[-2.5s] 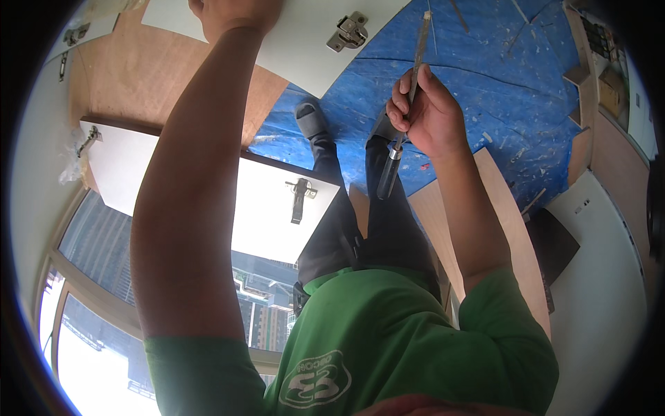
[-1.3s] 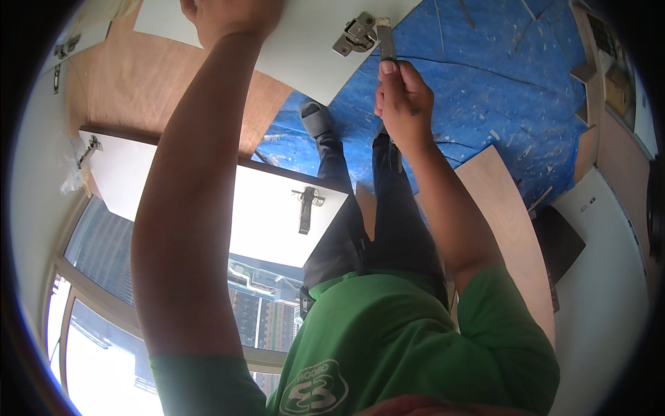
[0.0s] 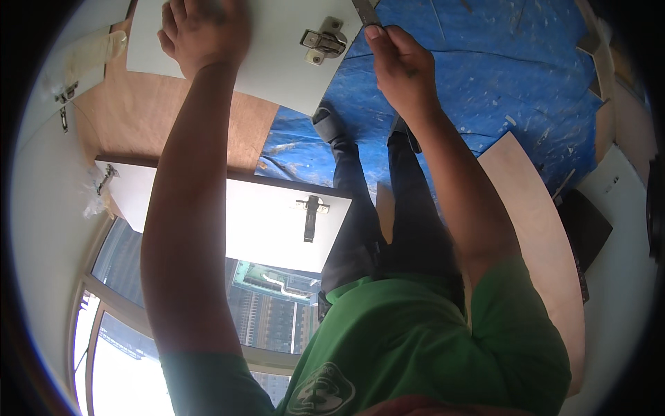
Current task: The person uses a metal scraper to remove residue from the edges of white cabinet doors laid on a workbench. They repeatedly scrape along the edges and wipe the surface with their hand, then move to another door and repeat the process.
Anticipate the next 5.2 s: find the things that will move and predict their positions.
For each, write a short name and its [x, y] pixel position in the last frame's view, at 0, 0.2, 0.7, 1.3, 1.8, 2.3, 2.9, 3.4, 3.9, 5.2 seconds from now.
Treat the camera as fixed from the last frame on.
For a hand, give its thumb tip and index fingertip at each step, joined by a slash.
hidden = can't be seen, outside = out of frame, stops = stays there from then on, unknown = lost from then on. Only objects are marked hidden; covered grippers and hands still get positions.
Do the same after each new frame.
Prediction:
metal scraper with black handle: [368, 16] [369, 63] [371, 4] [377, 42] outside [372, 38] outside [398, 62] [384, 35] [376, 80]
right hand: [368, 39]/[372, 60] [370, 64]/[375, 84] [370, 29]/[375, 51] [378, 46]/[382, 67] [379, 9]/[384, 33] [379, 40]/[385, 58] [388, 1]/[396, 25] outside/[379, 11] [385, 49]/[385, 70] [372, 91]/[371, 114]

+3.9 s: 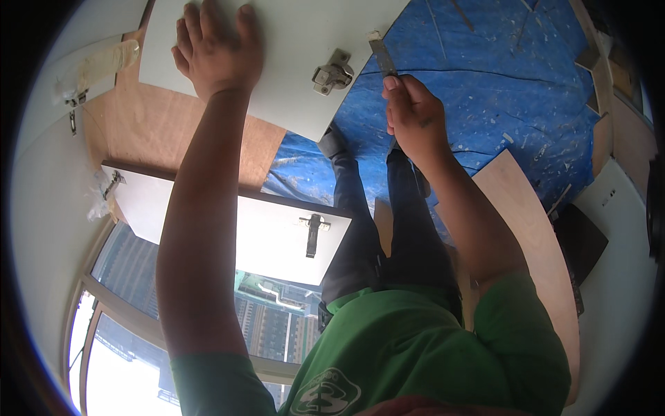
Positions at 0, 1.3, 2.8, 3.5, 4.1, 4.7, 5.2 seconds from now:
metal scraper with black handle: [387, 64] [377, 107] [362, 73] [372, 65] [363, 101] [365, 83] [375, 76]
right hand: [387, 79]/[386, 98] [373, 119]/[372, 139] [359, 94]/[358, 113] [364, 87]/[362, 111] [358, 109]/[362, 127] [355, 98]/[354, 120] [368, 83]/[366, 106]

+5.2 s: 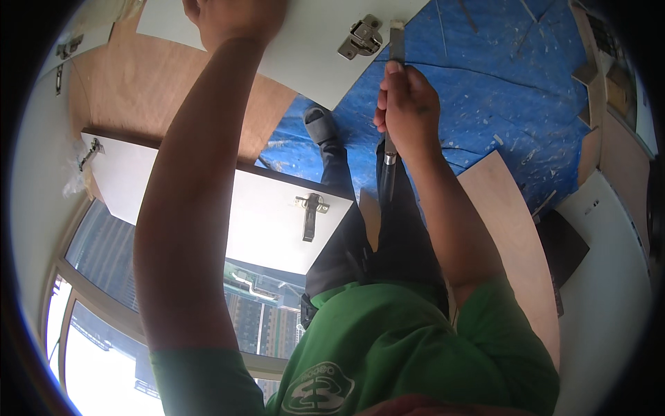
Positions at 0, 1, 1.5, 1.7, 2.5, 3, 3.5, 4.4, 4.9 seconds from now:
metal scraper with black handle: [397, 52] [404, 62] [353, 86] [377, 42] [413, 116] [398, 22] [389, 47] [354, 125] [351, 108]
right hand: [390, 58]/[383, 82] [404, 67]/[387, 87] [355, 95]/[354, 113] [373, 61]/[365, 84] [404, 23]/[394, 38] [393, 40]/[382, 61] [396, 46]/[385, 65] [355, 135]/[358, 148] [349, 119]/[353, 136]

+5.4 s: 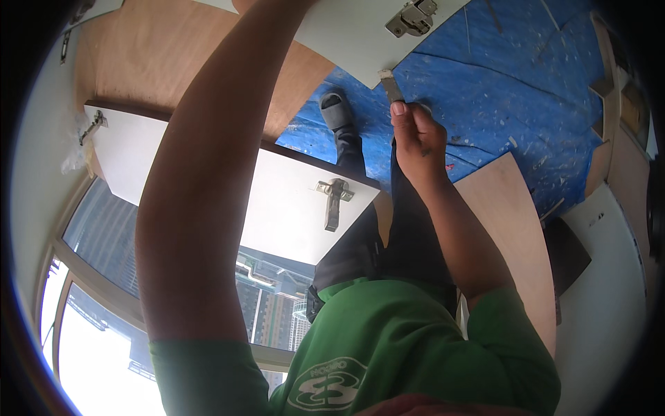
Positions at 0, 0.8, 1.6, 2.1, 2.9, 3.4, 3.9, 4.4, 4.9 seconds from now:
metal scraper with black handle: [394, 92] [405, 64] [404, 78] [409, 68] [421, 53] [395, 87] [394, 108] [385, 79] [398, 83]
right hand: [393, 104]/[392, 124] [399, 82]/[396, 107] [404, 87]/[401, 108] [413, 75]/[411, 101] [417, 71]/[416, 96] [404, 92]/[402, 113] [394, 116]/[396, 134] [388, 96]/[393, 121] [395, 92]/[397, 115]

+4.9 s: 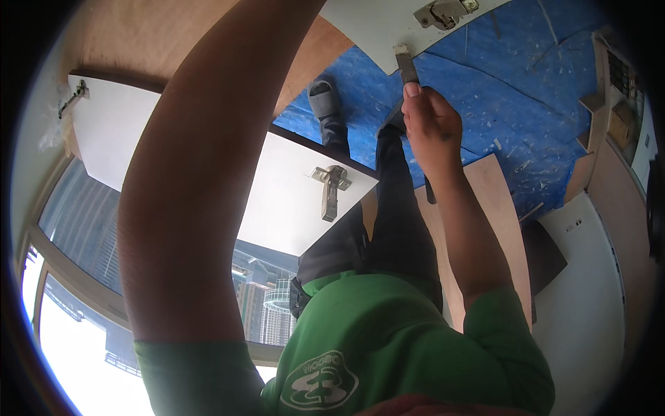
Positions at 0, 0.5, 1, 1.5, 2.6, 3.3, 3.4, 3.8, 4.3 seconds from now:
metal scraper with black handle: [408, 73] [410, 72] [409, 64] [404, 95] [410, 69] [397, 75] [413, 47] [429, 84] [440, 146]
right hand: [405, 82]/[402, 105] [408, 86]/[406, 111] [401, 83]/[398, 106] [406, 104]/[400, 129] [410, 79]/[409, 107] [398, 82]/[400, 110] [407, 66]/[405, 96] [424, 92]/[414, 118] [443, 110]/[426, 126]

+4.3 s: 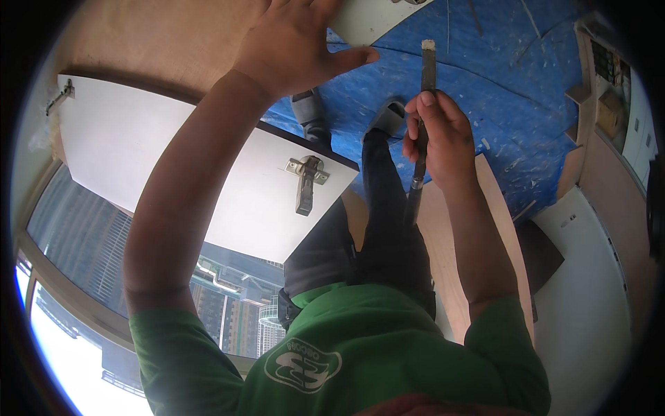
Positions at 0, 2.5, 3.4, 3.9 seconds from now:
metal scraper with black handle: [424, 130] [376, 43] [385, 50] [445, 107]
right hand: [424, 90]/[408, 110] [383, 63]/[391, 79] [385, 65]/[393, 83] [447, 114]/[440, 131]

